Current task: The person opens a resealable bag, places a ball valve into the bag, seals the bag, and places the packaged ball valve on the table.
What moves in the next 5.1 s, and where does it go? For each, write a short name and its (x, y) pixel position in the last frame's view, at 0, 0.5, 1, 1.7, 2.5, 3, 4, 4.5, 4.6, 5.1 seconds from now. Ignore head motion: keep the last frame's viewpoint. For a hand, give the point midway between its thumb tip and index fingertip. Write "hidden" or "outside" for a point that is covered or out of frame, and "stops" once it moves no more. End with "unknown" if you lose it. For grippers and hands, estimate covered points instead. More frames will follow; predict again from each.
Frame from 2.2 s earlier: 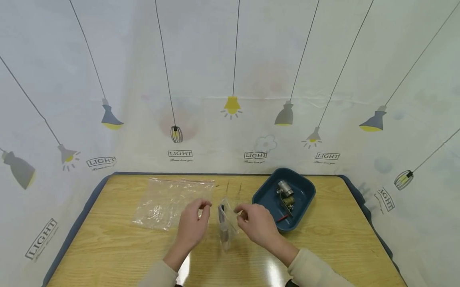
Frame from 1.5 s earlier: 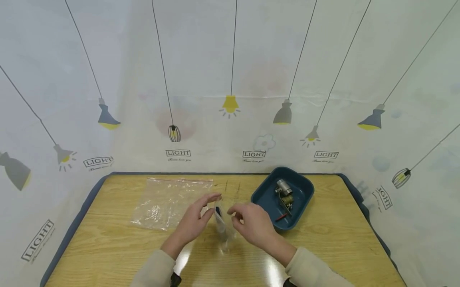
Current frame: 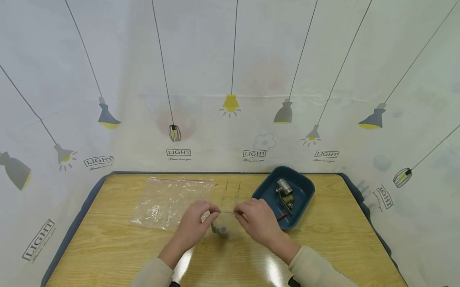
right hand: (234, 212) (233, 213) (226, 214) (226, 216) (228, 218) stops

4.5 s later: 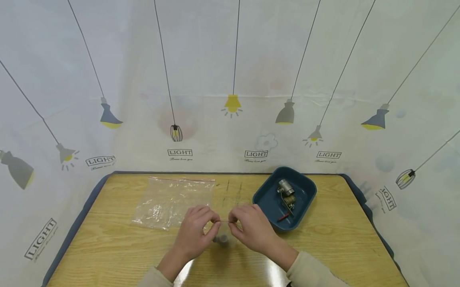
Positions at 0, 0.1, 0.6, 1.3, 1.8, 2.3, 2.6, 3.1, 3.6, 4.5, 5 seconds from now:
right hand: (230, 219) (231, 219) (231, 220) (235, 220) (236, 221) (237, 220) stops

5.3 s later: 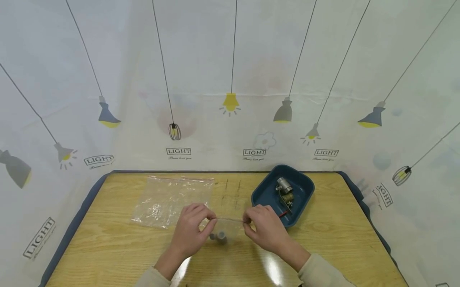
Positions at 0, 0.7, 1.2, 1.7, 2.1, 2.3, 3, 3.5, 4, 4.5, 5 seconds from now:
right hand: (244, 220) (246, 220) (247, 220) (243, 219) (223, 219) (224, 219) (224, 218) (222, 218) (225, 218) (228, 219) (233, 221)

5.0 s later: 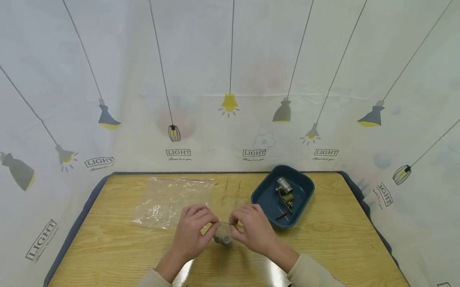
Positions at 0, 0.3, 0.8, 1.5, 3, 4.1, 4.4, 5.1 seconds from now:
left hand: (220, 220) (219, 219) (216, 219) (214, 219) (217, 219) (207, 217) (204, 216) (197, 217)
right hand: (233, 221) (235, 221) (240, 221) (250, 221) (242, 224) (237, 225) stops

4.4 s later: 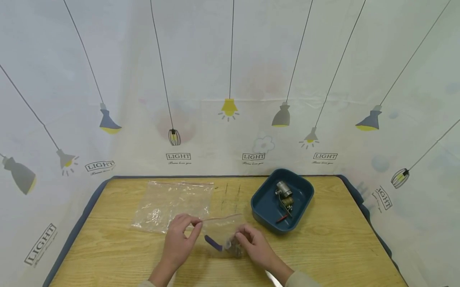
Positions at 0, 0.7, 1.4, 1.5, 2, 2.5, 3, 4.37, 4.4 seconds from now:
clear zip bag containing a blue-handled ball valve: (224, 235) (222, 236) (255, 239) (259, 238) (282, 243) (306, 243) (319, 242) (325, 239) (325, 239)
right hand: (235, 230) (236, 229) (265, 231) (270, 232) (290, 235) (313, 234) (325, 233) (333, 220) (333, 219)

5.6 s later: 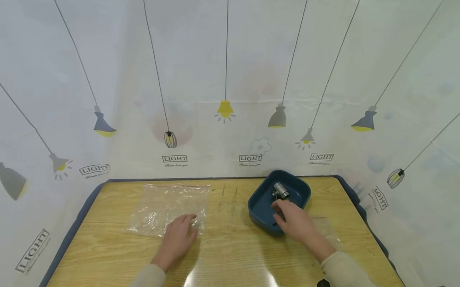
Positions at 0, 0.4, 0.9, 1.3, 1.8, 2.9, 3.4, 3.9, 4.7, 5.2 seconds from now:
empty clear zip bag: (188, 209) (188, 209) (195, 215) (199, 231) (199, 232) (199, 240) (199, 242) (203, 242) (208, 244) (209, 244)
left hand: (199, 218) (201, 214) (204, 219) (208, 229) (204, 210) (208, 220) (210, 222) (218, 222) (225, 226) (226, 225)
right hand: (271, 209) (249, 216) (240, 224) (238, 226) (238, 227) (238, 233) (238, 234) (238, 232) (232, 224) (233, 228)

